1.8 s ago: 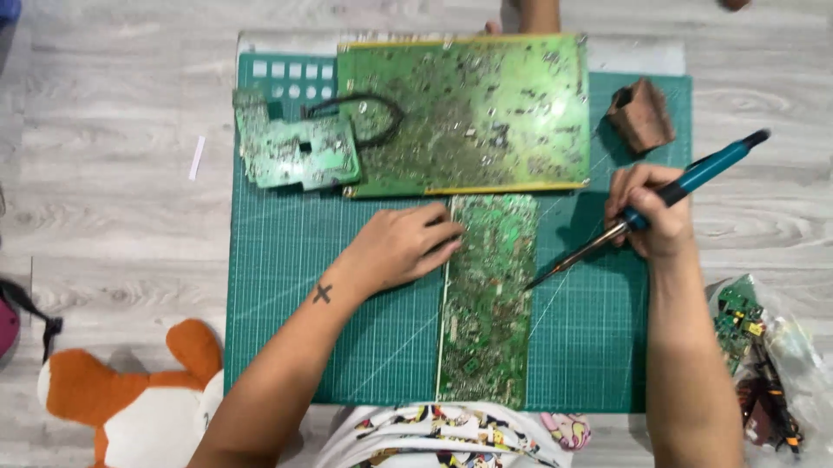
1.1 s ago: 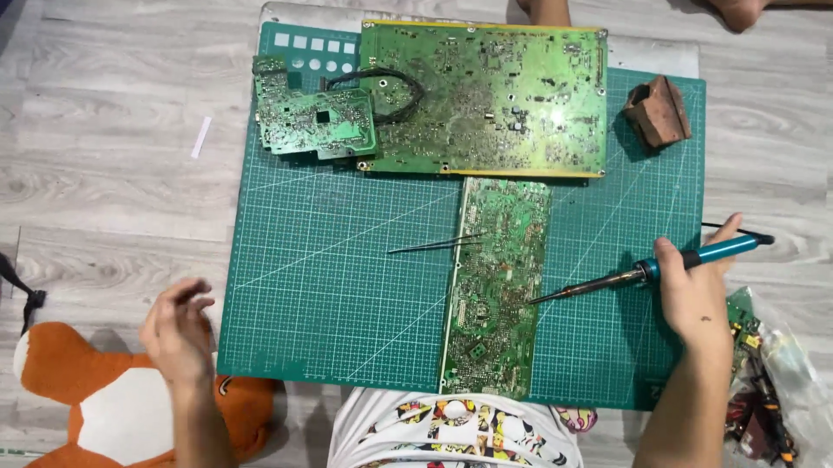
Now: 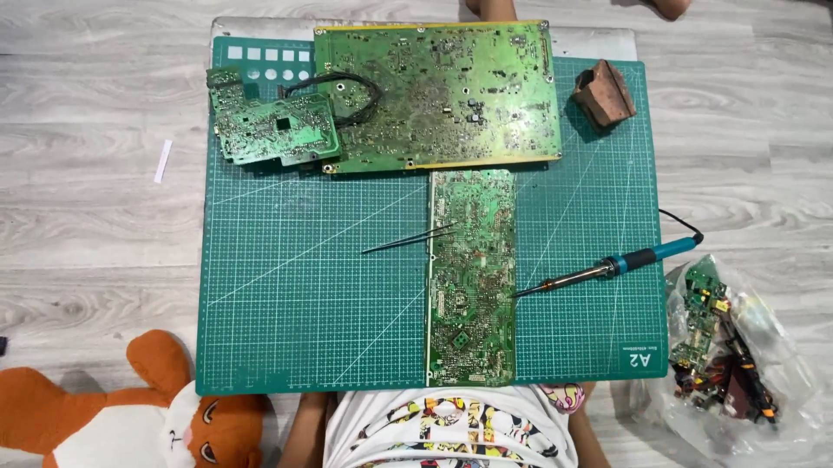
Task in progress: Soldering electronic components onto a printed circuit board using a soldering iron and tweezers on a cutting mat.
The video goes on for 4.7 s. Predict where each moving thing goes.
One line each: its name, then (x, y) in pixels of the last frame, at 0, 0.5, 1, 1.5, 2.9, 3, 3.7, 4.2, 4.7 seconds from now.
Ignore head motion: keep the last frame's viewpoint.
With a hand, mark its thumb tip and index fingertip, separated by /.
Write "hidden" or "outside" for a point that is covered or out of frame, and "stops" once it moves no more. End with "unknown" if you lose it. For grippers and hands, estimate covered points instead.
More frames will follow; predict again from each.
teal soldering iron: (608, 268) (608, 268) (608, 268) (608, 268) (608, 268) (608, 268) (616, 197) (558, 157) (549, 177)
metal tweezers: (409, 241) (409, 241) (409, 241) (409, 241) (409, 241) (409, 241) (393, 226) (395, 211) (401, 198)
left hand: (196, 330)/(205, 326) (189, 359)/(196, 358) (194, 315)/(200, 316) (202, 306)/(207, 308) (204, 268)/(187, 247) (204, 271)/(186, 249) (393, 234)/(388, 214) (399, 215)/(393, 204) (399, 200)/(402, 193)
right hand: (647, 373)/(637, 371) (620, 384)/(612, 383) (604, 392)/(598, 390) (638, 353)/(633, 351) (627, 288)/(682, 243) (627, 283)/(689, 238) (658, 202)/(683, 170) (601, 137)/(607, 107) (558, 176)/(552, 154)

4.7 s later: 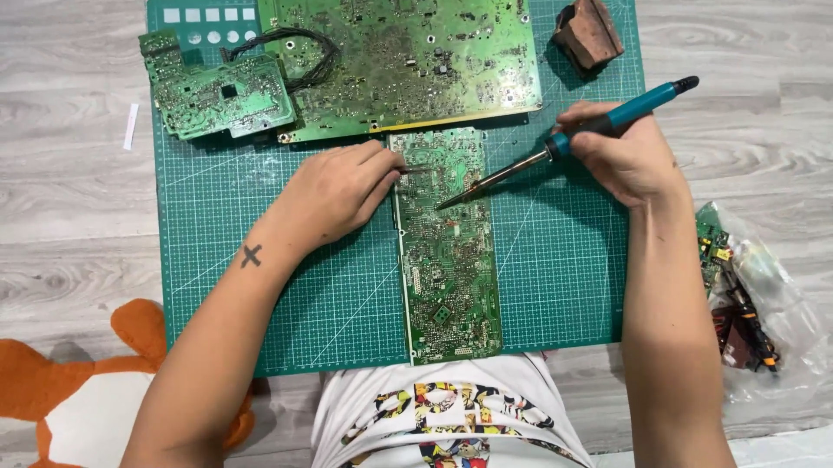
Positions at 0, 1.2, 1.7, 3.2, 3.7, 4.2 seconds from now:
teal soldering iron: (568, 143) (592, 141) (618, 129) (620, 128) (612, 129) (611, 138)
metal tweezers: (392, 172) (376, 162) (374, 162) (387, 170) (375, 167) (375, 167)
left hand: (392, 174)/(394, 165) (384, 165)/(381, 157) (382, 165)/(382, 151) (396, 176)/(391, 153) unknown
right hand: (576, 142)/(569, 116) (566, 146)/(559, 115) (582, 125)/(578, 124) (572, 121)/(569, 117) (569, 118)/(561, 114) (568, 127)/(566, 118)

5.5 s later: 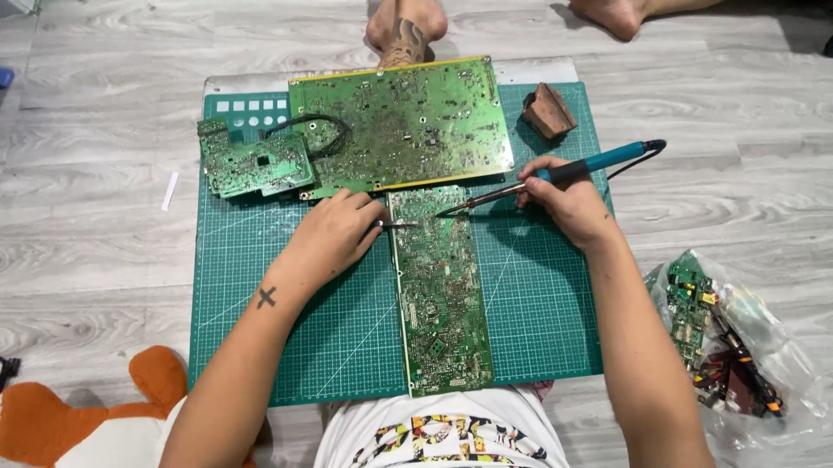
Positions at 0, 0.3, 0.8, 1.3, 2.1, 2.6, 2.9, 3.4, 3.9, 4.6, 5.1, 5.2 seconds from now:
teal soldering iron: (547, 178) (552, 179) (549, 178) (576, 170) (564, 173) (563, 173) (562, 174) (584, 164) (583, 163) (588, 164) stops
metal tweezers: (381, 224) (379, 217) (384, 215) (389, 213) (392, 211) (392, 211) (392, 211) (393, 210) (389, 214) stops
left hand: (378, 229)/(376, 221) (379, 223)/(379, 215) (381, 218)/(385, 214) (383, 214)/(391, 206) (384, 214)/(390, 208) (385, 213)/(391, 205) (385, 214)/(391, 208) (386, 215)/(392, 207) (388, 219)/(394, 209) (472, 197)/(471, 185) (430, 189)/(438, 188) (428, 194)/(437, 191)
right hand: (525, 180)/(522, 175) (528, 181)/(525, 176) (525, 178)/(522, 175) (552, 166)/(552, 171) (535, 171)/(535, 174) (532, 172)/(532, 174) (533, 172)/(534, 174) (575, 150)/(568, 155) (584, 147)/(575, 152) (594, 148)/(581, 153) stops

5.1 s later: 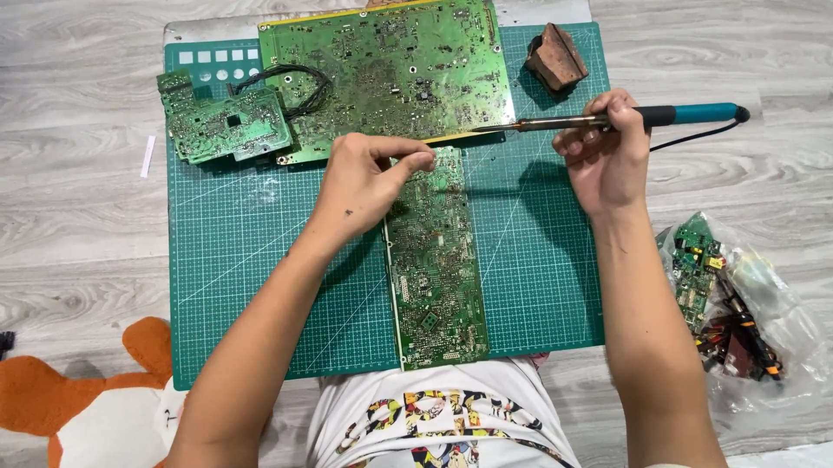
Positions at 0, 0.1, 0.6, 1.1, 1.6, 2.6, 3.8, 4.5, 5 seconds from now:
teal soldering iron: (608, 120) (608, 121) (611, 121) (612, 122) (606, 122) (579, 121) (582, 124) (556, 137) (546, 142)
metal tweezers: (364, 192) (364, 192) (364, 192) (364, 192) (364, 192) (364, 177) (346, 172) stops
left hand: (422, 155)/(432, 153) (421, 161)/(431, 157) (512, 164)/(485, 124) (467, 161)/(476, 160) (71, 85)/outside (368, 183)/(370, 176) (347, 181)/(355, 170) (335, 184)/(344, 174) (333, 183)/(344, 175)
right hand: (617, 102)/(602, 108) (618, 101)/(603, 108) (627, 103)/(609, 108) (626, 103)/(611, 110) (611, 108)/(600, 113) (564, 109)/(550, 113) (559, 119)/(556, 120) (527, 134)/(518, 139) (512, 141)/(504, 145)

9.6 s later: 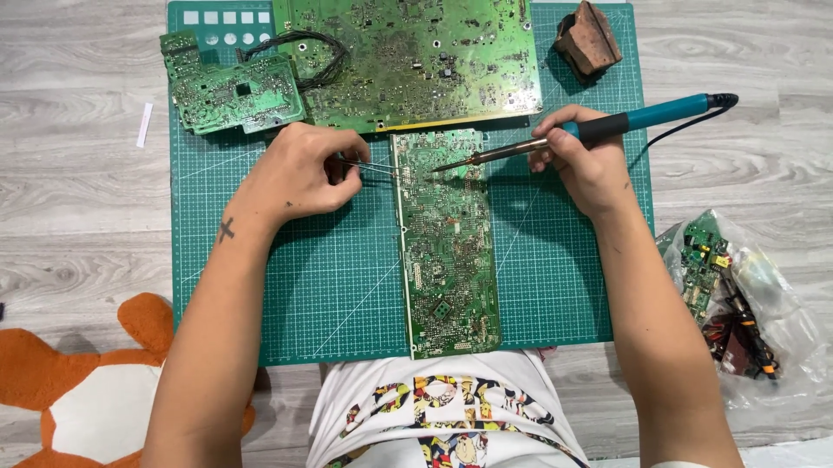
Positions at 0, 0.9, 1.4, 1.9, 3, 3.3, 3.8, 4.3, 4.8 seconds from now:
right hand: (550, 128)/(539, 133) (545, 137)/(534, 141) (541, 139)/(533, 142) (538, 143)/(529, 145) (536, 146)/(525, 147) (537, 144)/(526, 147) (542, 139)/(529, 142) (539, 142)/(527, 145) (535, 141)/(525, 144)

